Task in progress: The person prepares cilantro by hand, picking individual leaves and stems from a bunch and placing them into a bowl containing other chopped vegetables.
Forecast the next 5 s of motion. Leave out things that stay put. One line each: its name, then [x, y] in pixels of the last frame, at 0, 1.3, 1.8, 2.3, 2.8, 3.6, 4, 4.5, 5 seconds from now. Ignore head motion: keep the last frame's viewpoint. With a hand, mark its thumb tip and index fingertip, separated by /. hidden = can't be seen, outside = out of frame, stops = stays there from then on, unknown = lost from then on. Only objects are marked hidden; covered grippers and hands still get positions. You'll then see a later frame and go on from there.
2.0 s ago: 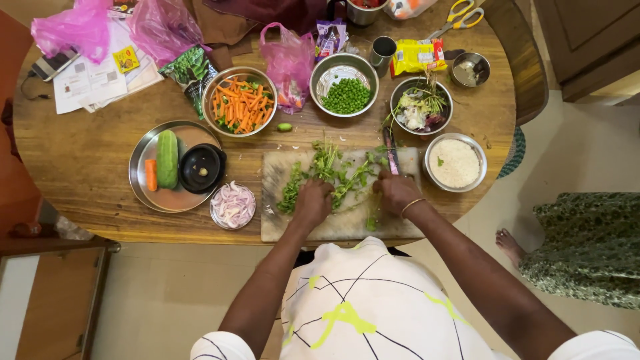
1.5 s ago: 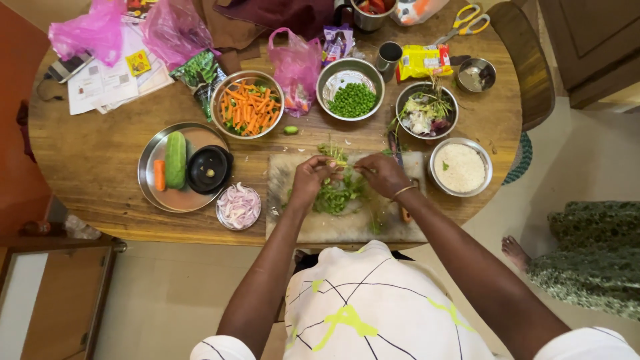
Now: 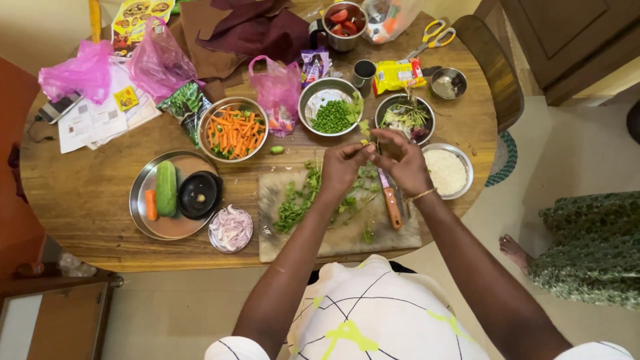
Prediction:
yellowish cilantro sprig: [367, 135] [368, 146] [421, 122] [464, 131] [411, 150] [393, 124] hidden hidden hidden
wilted cilantro stem: hidden hidden hidden hidden hidden hidden [396, 117] [383, 123] [411, 108]
left hand: [371, 149]/[372, 151] [376, 149]/[377, 149] [344, 148]/[343, 154] [393, 129]/[390, 123] [347, 142]/[344, 140] [297, 184]/[298, 181] [301, 178]/[302, 175] [357, 136]/[360, 137] [392, 119]/[392, 118]
right hand: [374, 155]/[373, 139] [385, 149]/[382, 152] [405, 140]/[407, 141] [435, 143]/[433, 145] [397, 172]/[396, 172] [398, 130]/[399, 127] [391, 124]/[394, 120] [386, 121]/[387, 120] [413, 120]/[413, 120]

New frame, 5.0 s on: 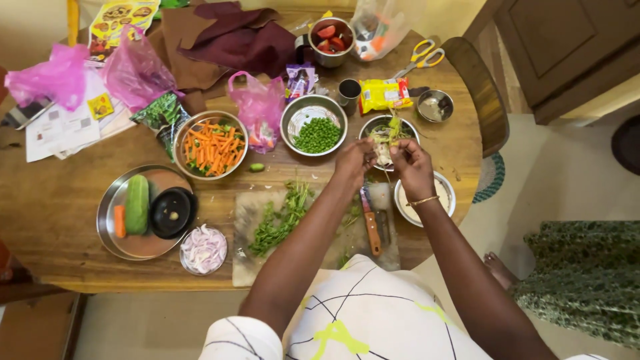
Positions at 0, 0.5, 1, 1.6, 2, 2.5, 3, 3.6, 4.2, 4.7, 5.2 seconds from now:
bunch of cilantro: [280, 220] [280, 220] [280, 220] [280, 220] [280, 220] [280, 220] [260, 249] [254, 250] [255, 251] [254, 259] [253, 268]
wilted cilantro stem: [392, 134] [390, 160] hidden hidden hidden hidden hidden hidden hidden hidden hidden
long leafy cilantro sprig: hidden hidden hidden hidden hidden hidden hidden hidden [301, 183] [313, 190] [312, 191]
left hand: [373, 143]/[374, 141] [315, 165]/[318, 171] [286, 225]/[285, 216] [276, 225]/[275, 220] [272, 220]/[273, 209] [276, 218]/[275, 215] [278, 211]/[275, 212] [281, 227]/[278, 211] [283, 229]/[277, 205] [286, 230]/[286, 219] [279, 239]/[284, 212]
right hand: [392, 149]/[392, 149] [382, 170]/[381, 171] [341, 236]/[341, 233] [335, 241]/[339, 231] [334, 242]/[337, 234] [332, 236]/[332, 229] [295, 227]/[293, 207] [282, 211]/[284, 207] [304, 192]/[296, 189] [309, 198]/[302, 198] [307, 202]/[299, 199]

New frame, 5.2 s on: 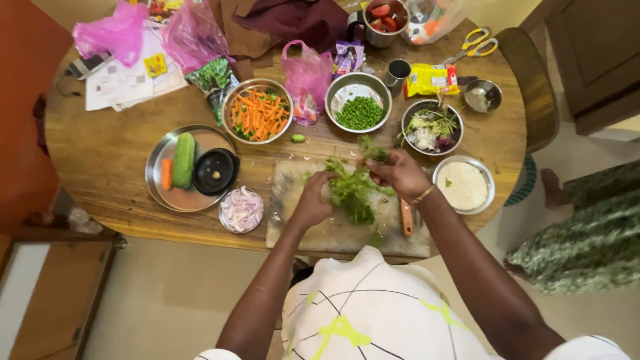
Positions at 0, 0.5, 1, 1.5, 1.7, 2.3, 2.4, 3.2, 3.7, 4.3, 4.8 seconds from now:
bunch of cilantro: [352, 191] [356, 201] [348, 201] [351, 206] stops
long leafy cilantro sprig: [373, 154] [387, 147] [415, 128] [421, 119] [417, 115] [419, 126] [418, 129] [415, 139] [429, 147] [420, 140] [382, 172]
left hand: [328, 203]/[337, 177] [351, 190]/[351, 184] [345, 202]/[342, 195] [344, 175]/[345, 149] [375, 168]/[372, 139] [396, 154]/[393, 128] [391, 148]/[393, 127] [388, 150]/[388, 144] [293, 161]/[296, 160] [295, 197]/[294, 195] [334, 201]/[337, 176]
right hand: [368, 164]/[359, 162] [390, 147]/[382, 144] [429, 121]/[421, 116] [449, 108]/[440, 99] [447, 104]/[436, 94] [427, 122]/[419, 118] [427, 121]/[419, 117] [426, 128]/[422, 132] [444, 130]/[440, 134] [423, 139]/[420, 141] [373, 174]/[370, 175]

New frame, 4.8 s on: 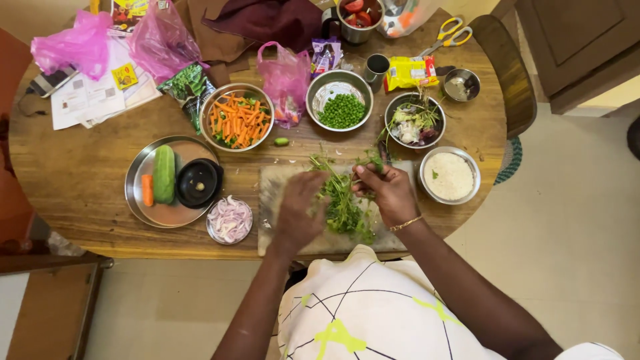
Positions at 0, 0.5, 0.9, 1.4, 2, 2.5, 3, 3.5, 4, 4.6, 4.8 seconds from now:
long leafy cilantro sprig: [370, 168] [362, 176] [380, 162] [390, 150] [344, 165] [333, 164] [337, 162] [336, 164] [250, 150] [235, 149] [254, 151]
left hand: [324, 201]/[324, 176] [341, 199]/[351, 188] [324, 191]/[330, 183] [298, 194]/[299, 186] [343, 170]/[346, 168] [328, 168]/[327, 162] [340, 167]/[337, 164] [339, 171]/[337, 165] [243, 150]/[243, 146] [219, 148]/[219, 138] [252, 153]/[255, 146]
right hand: [361, 171]/[358, 172] [361, 169]/[357, 172] [388, 150]/[389, 154] [385, 152]/[385, 152] [351, 185]/[348, 179] [353, 174]/[350, 175] [354, 177]/[354, 166] [359, 170]/[358, 167] [370, 158]/[369, 155] [310, 189]/[308, 187] [322, 175]/[324, 169]

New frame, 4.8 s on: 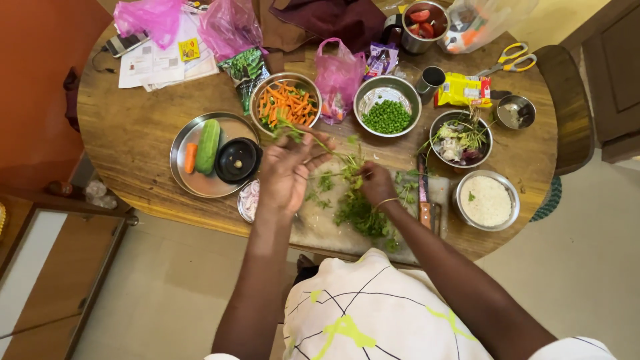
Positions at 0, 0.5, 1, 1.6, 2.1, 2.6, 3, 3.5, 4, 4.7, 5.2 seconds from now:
long leafy cilantro sprig: [308, 138] [367, 152] [387, 158] [309, 182] [321, 168] [329, 179] [325, 177] [320, 175] [314, 175] [326, 175] [316, 177]
left hand: [307, 140]/[310, 134] [375, 168]/[378, 163] [385, 171]/[385, 167] [296, 153]/[301, 145] [277, 126]/[288, 121] [306, 130]/[318, 126] [297, 130]/[307, 126] [280, 125]/[291, 122] [288, 127]/[299, 124] [311, 142]/[322, 139] [280, 127]/[294, 126]
right hand: [356, 177]/[359, 172] [390, 165]/[387, 145] [397, 158]/[392, 158] [359, 163]/[361, 155] [366, 173]/[359, 158] [341, 174]/[340, 176] [342, 163]/[343, 169] [340, 184]/[338, 172] [322, 190]/[316, 184] [335, 168]/[331, 169] [332, 184]/[337, 172]

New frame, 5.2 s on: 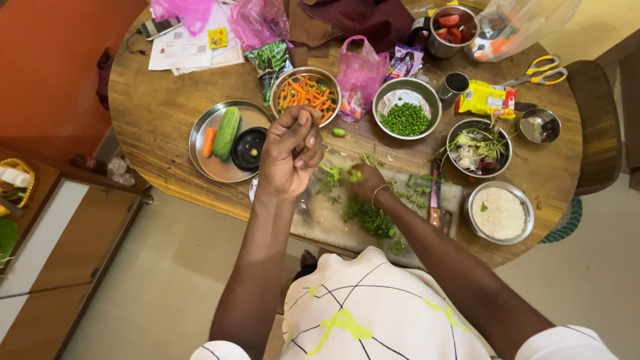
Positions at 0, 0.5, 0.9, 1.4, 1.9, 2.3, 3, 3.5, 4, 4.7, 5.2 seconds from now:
long leafy cilantro sprig: [331, 172] [332, 176] [335, 175] [331, 169] [316, 148] [350, 148] [307, 154] [295, 158] [293, 162] [322, 163] [336, 156]
left hand: [301, 116]/[314, 117] [302, 121]/[315, 118] [304, 119]/[316, 116] [300, 119]/[312, 117] [278, 117]/[300, 101] [334, 158]/[315, 150] [304, 133]/[311, 132] [290, 134]/[298, 130] [288, 134]/[295, 130] [307, 138]/[313, 129] [343, 155]/[344, 149]
right hand: [346, 181]/[352, 170] [352, 192]/[340, 176] [352, 181]/[342, 171] [330, 185]/[329, 183] [344, 170]/[342, 162] [354, 166]/[352, 161] [355, 169]/[350, 172] [350, 160]/[351, 150] [348, 154]/[340, 148] [333, 185]/[328, 180] [362, 182]/[355, 179]

